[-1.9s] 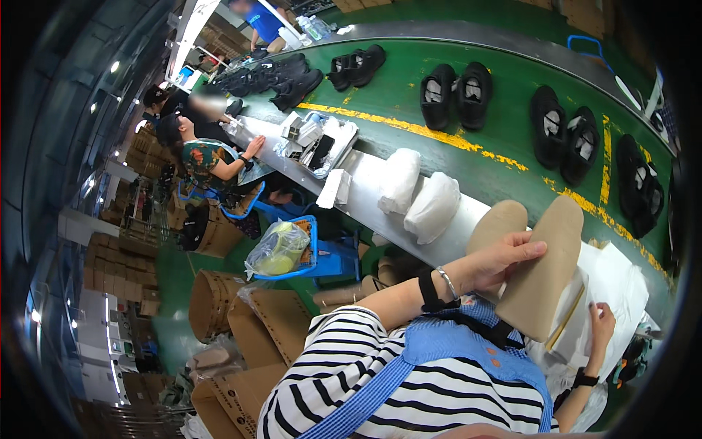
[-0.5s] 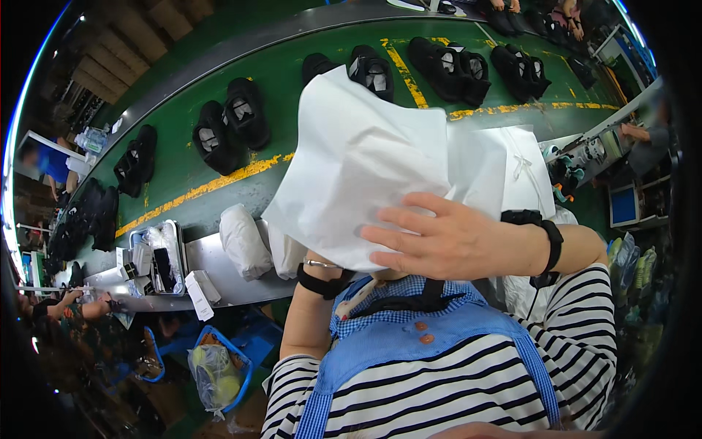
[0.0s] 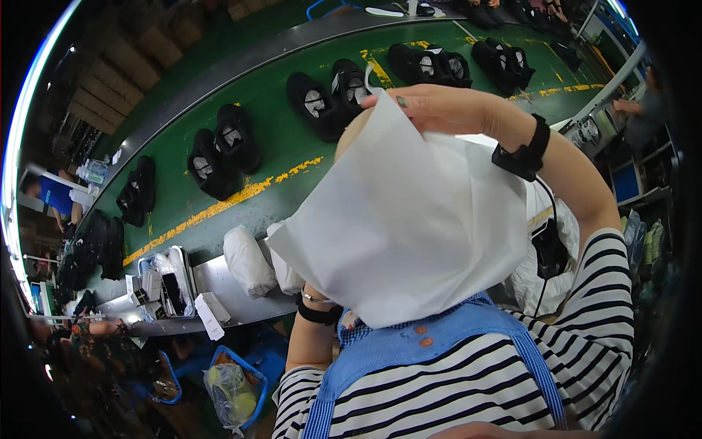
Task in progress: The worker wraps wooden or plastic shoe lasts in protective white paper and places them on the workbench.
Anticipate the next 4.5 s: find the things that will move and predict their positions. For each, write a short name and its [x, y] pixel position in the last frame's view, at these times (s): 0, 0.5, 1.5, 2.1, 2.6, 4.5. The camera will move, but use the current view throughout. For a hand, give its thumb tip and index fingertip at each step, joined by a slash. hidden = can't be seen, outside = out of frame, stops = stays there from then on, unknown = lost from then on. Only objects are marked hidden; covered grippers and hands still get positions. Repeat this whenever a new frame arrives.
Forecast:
tan shoe last: [351, 136] [269, 150] hidden hidden hidden hidden
white wrapping paper sheet: [400, 219] [410, 205] [336, 195] [313, 174] [336, 175] [335, 202]
left hand: [347, 252]/[352, 228] [254, 162]/[266, 151] [339, 228]/[342, 193] [348, 205]/[336, 169] [347, 209]/[336, 177] [289, 198]/[278, 174]
right hand: [395, 120]/[375, 110] [459, 127]/[440, 109] [309, 62]/[294, 19] [359, 179]/[361, 106] [365, 125]/[370, 119] [362, 186]/[349, 137]

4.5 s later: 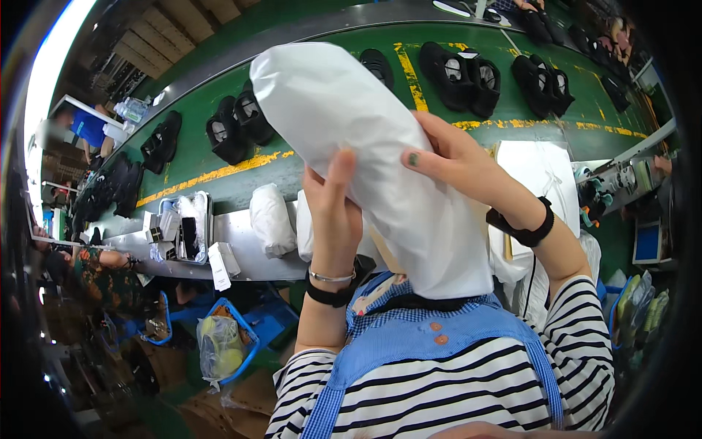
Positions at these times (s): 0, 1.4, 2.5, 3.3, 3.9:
white wrapping paper sheet: [378, 170] [418, 278] [353, 171] [337, 128] [343, 126]
left hand: [337, 153]/[329, 131] [417, 253]/[448, 204] [293, 146]/[308, 124] [300, 143]/[261, 139] [258, 164]/[279, 138]
right hand: [410, 157]/[404, 111] [415, 191]/[429, 197] [409, 215]/[397, 117] [375, 184]/[398, 164] [405, 157]/[410, 151]

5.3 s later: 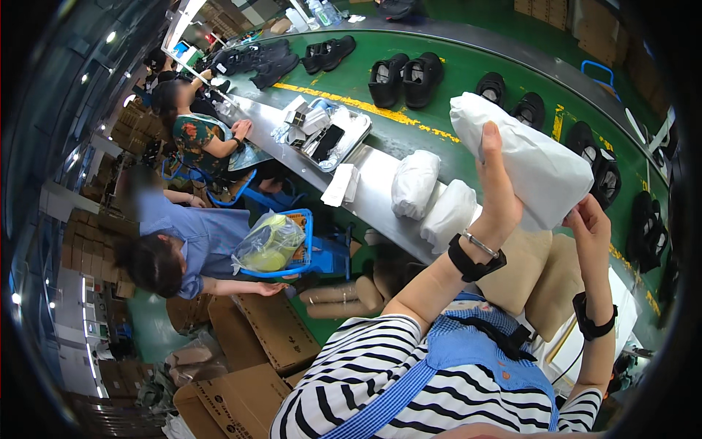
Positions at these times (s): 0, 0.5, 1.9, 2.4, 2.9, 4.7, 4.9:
white wrapping paper sheet: [526, 162] [530, 157] [552, 153] [561, 174] [553, 181] [564, 280] [569, 279]
left hand: [483, 128]/[501, 122] [493, 127]/[516, 123] [517, 135]/[543, 133] [510, 150]/[547, 157] [510, 155]/[537, 152] [552, 228]/[567, 233] [553, 193]/[566, 195]
right hand: [571, 210]/[568, 197] [593, 201]/[565, 195] [565, 220]/[557, 207] [563, 230]/[560, 209] [575, 251]/[562, 232] [594, 282]/[577, 261] [608, 266]/[587, 246]

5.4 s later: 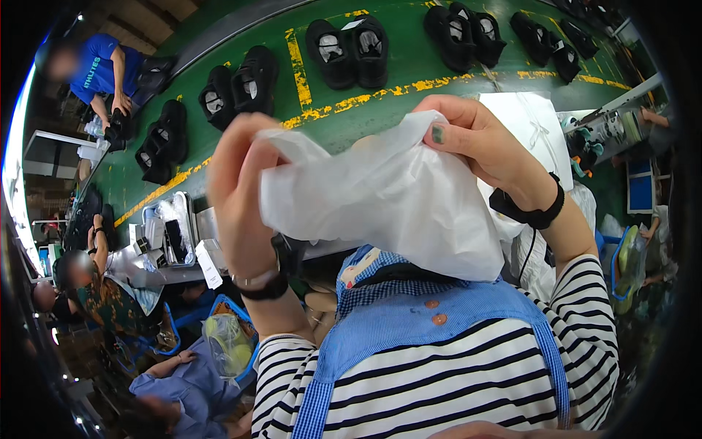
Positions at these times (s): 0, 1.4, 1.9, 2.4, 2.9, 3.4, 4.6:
tan shoe last: hidden [345, 88] [311, 90] [350, 175] [347, 151] hidden hidden
white wrapping paper sheet: [384, 198] [396, 172] [470, 144] [524, 118] [536, 106] [401, 149] [390, 133]
left hand: [296, 178]/[304, 158] [267, 99]/[302, 81] [226, 108]/[238, 85] [265, 107]/[298, 99] [301, 106]/[317, 87] unknown
right hand: [430, 131]/[404, 131] [485, 146]/[461, 124] [535, 103]/[521, 68] [540, 65]/[539, 51] [544, 55]/[560, 72] [402, 71]/[419, 80] [446, 73]/[437, 80]

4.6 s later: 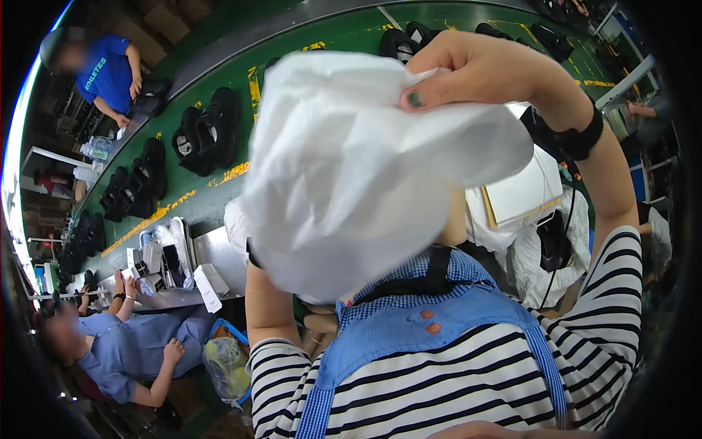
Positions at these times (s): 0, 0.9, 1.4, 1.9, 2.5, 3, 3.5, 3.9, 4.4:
white wrapping paper sheet: [362, 170] [364, 162] [358, 158] [346, 168] [363, 168] [318, 74] [371, 183] [372, 216] [413, 254]
right hand: [418, 103]/[410, 109] [383, 162]/[376, 114] [369, 142]/[375, 128] [368, 155]/[361, 91] [410, 192]/[389, 108] [382, 168]/[405, 66] [434, 179]/[414, 181] [426, 226]/[411, 235] [361, 188]/[365, 160]

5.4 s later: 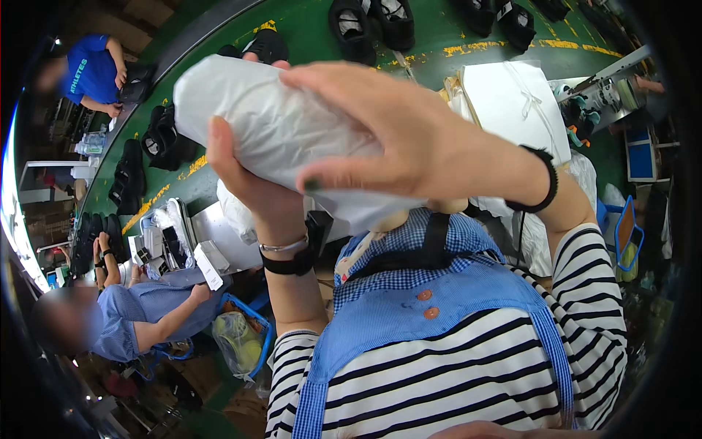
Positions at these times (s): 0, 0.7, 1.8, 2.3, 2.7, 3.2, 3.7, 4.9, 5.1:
white wrapping paper sheet: [291, 132] [286, 92] [266, 143] [314, 107] [342, 148] [279, 180] [289, 189] [300, 200] [305, 197]
left hand: [215, 116]/[261, 59] [186, 102]/[224, 65] [182, 157]/[201, 82] [260, 127]/[290, 97] [328, 204]/[332, 144] [274, 188]/[271, 179] [279, 183]/[279, 197] [302, 204]/[272, 203] [313, 206]/[277, 203]
right hand: [314, 178]/[305, 75] [351, 148]/[345, 32] [374, 116]/[327, 119] [372, 170]/[347, 130] [438, 83]/[411, 15] [401, 126]/[365, 78] [433, 142]/[409, 119] [438, 143]/[422, 124] [440, 142]/[423, 122]

